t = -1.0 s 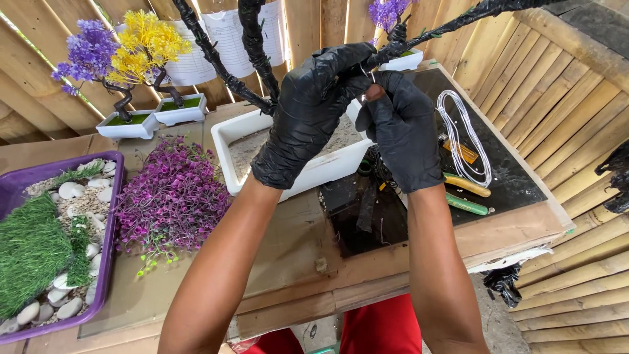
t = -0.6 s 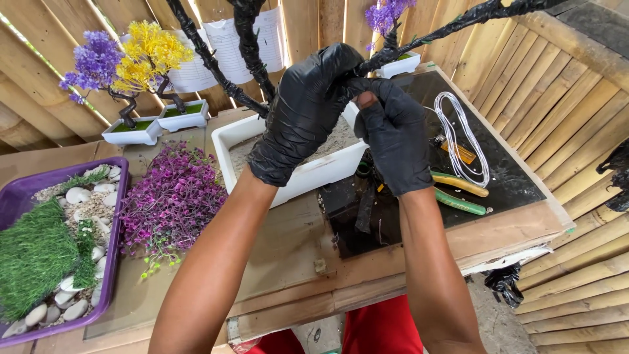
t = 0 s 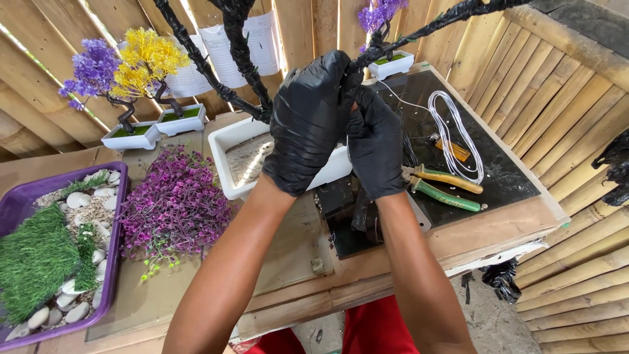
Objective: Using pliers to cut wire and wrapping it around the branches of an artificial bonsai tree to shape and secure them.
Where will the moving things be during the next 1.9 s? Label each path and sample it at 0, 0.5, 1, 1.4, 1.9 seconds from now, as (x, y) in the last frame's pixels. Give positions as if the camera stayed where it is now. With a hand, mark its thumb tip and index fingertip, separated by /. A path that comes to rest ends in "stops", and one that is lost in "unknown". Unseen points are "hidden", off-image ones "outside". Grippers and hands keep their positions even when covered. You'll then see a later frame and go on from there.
pliers with green and yellow handles: (435, 184) (417, 178) (432, 172) (478, 174) (489, 80)
left hand: (355, 71)/(342, 75) (364, 116)/(329, 66) (340, 119)/(331, 83) (348, 114)/(338, 95) (344, 115)/(344, 100)
right hand: (351, 99)/(337, 90) (423, 198)/(430, 183) (442, 186)/(447, 189) (478, 206)/(464, 211) (501, 93)/(535, 95)

